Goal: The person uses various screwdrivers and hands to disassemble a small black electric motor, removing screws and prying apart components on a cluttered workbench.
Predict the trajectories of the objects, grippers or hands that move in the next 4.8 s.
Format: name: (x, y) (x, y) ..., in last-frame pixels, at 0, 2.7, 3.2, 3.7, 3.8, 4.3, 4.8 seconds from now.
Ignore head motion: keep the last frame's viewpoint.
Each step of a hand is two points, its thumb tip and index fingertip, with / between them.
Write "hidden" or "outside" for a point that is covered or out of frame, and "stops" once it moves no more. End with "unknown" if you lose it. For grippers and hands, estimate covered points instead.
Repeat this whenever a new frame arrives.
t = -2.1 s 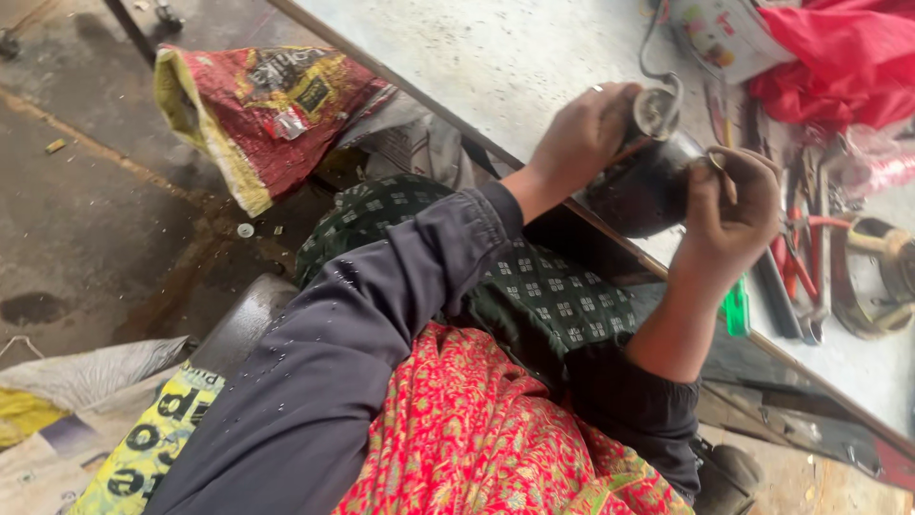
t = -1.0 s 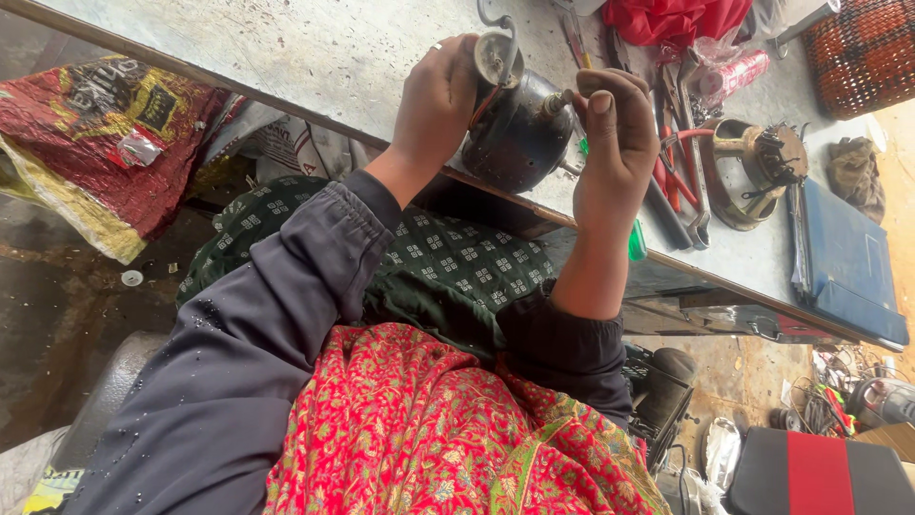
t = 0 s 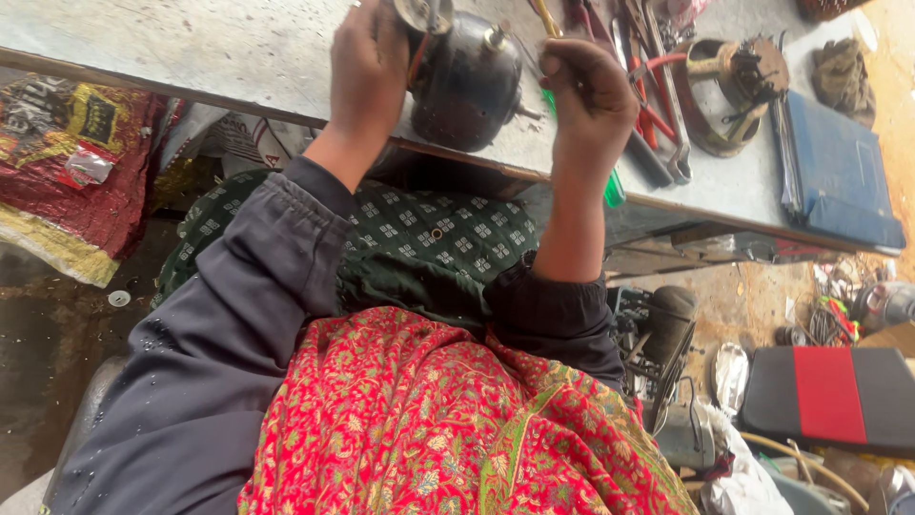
small black electric motor: (465, 79) hidden hidden hidden (410, 82) (389, 56) (375, 60)
right hand: (550, 64)/(557, 45) (436, 243)/(427, 230) (438, 245)/(434, 234) (472, 250)/(470, 240) (554, 216)/(554, 200) (812, 77)/(816, 82) (788, 98)/(792, 94)

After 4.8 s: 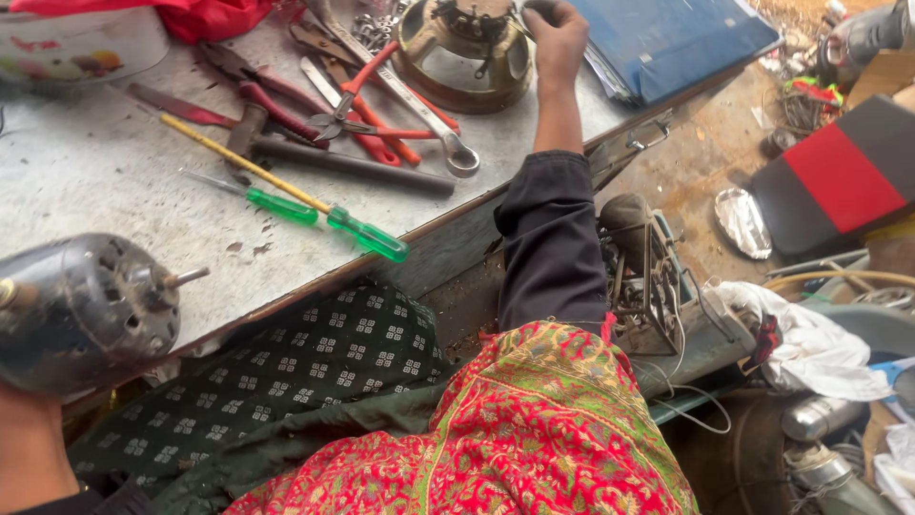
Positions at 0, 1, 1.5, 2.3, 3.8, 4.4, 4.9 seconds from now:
small black electric motor: (79, 315) (88, 319) (78, 319) (44, 343) (65, 311) hidden hidden
left hand: outside/(17, 294) outside outside outside outside unknown
right hand: (529, 10)/(531, 2) (547, 60)/(552, 47) (52, 340)/(11, 300) outside (403, 55)/(407, 46) (510, 39)/(514, 33) (500, 33)/(502, 27)

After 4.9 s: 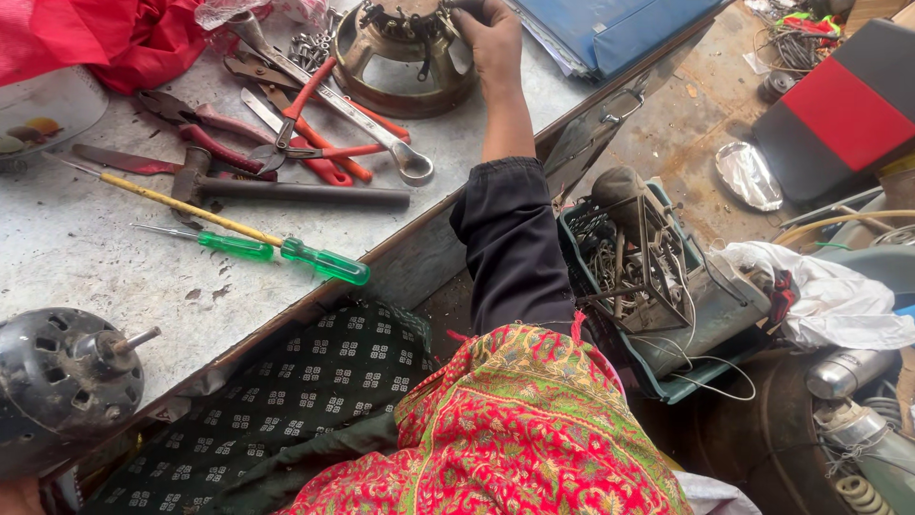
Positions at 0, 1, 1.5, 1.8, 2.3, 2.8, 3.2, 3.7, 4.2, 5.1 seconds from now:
small black electric motor: hidden (61, 382) (58, 382) (55, 384) (61, 386) (68, 386) (66, 382) (40, 386) (65, 371) (49, 388)
right hand: (455, 14)/(455, 6) (454, 12)/(454, 8) (459, 7)/outside (456, 8)/(462, 3) (456, 12)/(458, 10) outside/(474, 7) (459, 2)/(470, 24) outside (224, 393)/(208, 391) (266, 477)/(261, 467)

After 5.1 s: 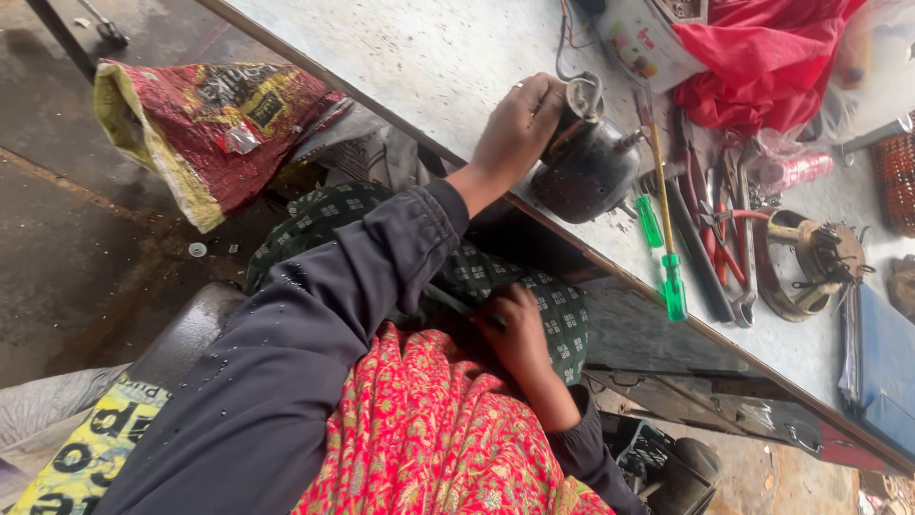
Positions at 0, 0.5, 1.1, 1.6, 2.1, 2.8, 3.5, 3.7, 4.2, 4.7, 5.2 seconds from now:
small black electric motor: (586, 164) (585, 158) (597, 150) (596, 148) (591, 157) (606, 152) (604, 162) (602, 166) (602, 172) (597, 174) (606, 147)
left hand: (563, 92)/(563, 97) (516, 86)/(512, 64) outside outside outside (634, 281)/(672, 241) (627, 159)/(636, 145) (614, 161)/(618, 124) (576, 139)/(592, 100) (597, 97)/(599, 82) (416, 123)/(426, 62)
right hand: (477, 317)/(487, 310) (571, 188)/(647, 139) (578, 185)/(652, 136) (575, 184)/(651, 137) (574, 190)/(647, 143) (573, 188)/(654, 144) (547, 198)/(636, 159) (545, 199)/(633, 164) (545, 213)/(640, 183) (549, 214)/(641, 177) (603, 175)/(662, 125)

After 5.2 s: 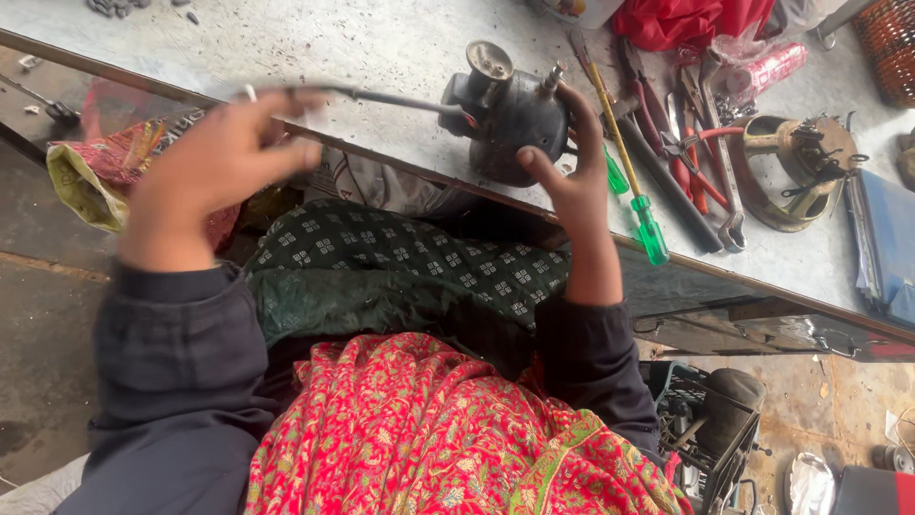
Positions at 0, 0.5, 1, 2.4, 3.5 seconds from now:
small black electric motor: (515, 126) (500, 119) (477, 93) (498, 124) (551, 136)
long screwdriver with yellow shaft and green handle: (619, 143) (619, 143) (619, 143) (638, 158) hidden
left hand: (314, 154)/(307, 91) (356, 99)/outside (451, 26)/(458, 49) (529, 121)/(493, 71) (616, 141)/(566, 38)
right hand: (518, 155)/(565, 88) (536, 125)/(551, 59) (457, 192)/(498, 119) (649, 218)/(664, 198) (674, 293)/(678, 273)

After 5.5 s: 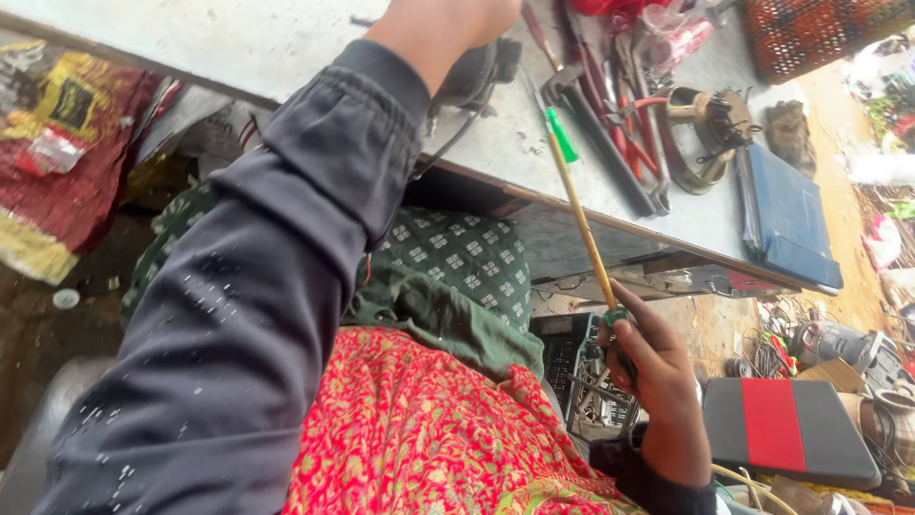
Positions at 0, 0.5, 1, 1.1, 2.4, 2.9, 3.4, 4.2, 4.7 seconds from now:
small black electric motor: (472, 74) (469, 81) (466, 87) (467, 86) hidden (469, 92) (467, 88) (467, 81) hidden
long screwdriver with yellow shaft and green handle: (582, 222) (589, 229) (596, 218) (597, 219) (664, 182) (663, 187) (685, 158) (674, 174) (665, 157)
right hand: (623, 327)/(615, 288) (651, 319)/(630, 285) (666, 310)/(642, 275) (669, 311)/(645, 276) (735, 231)/(715, 218) (730, 234)/(710, 218) (750, 190)/(731, 173) (699, 245)/(720, 190) (745, 233)/(717, 168)

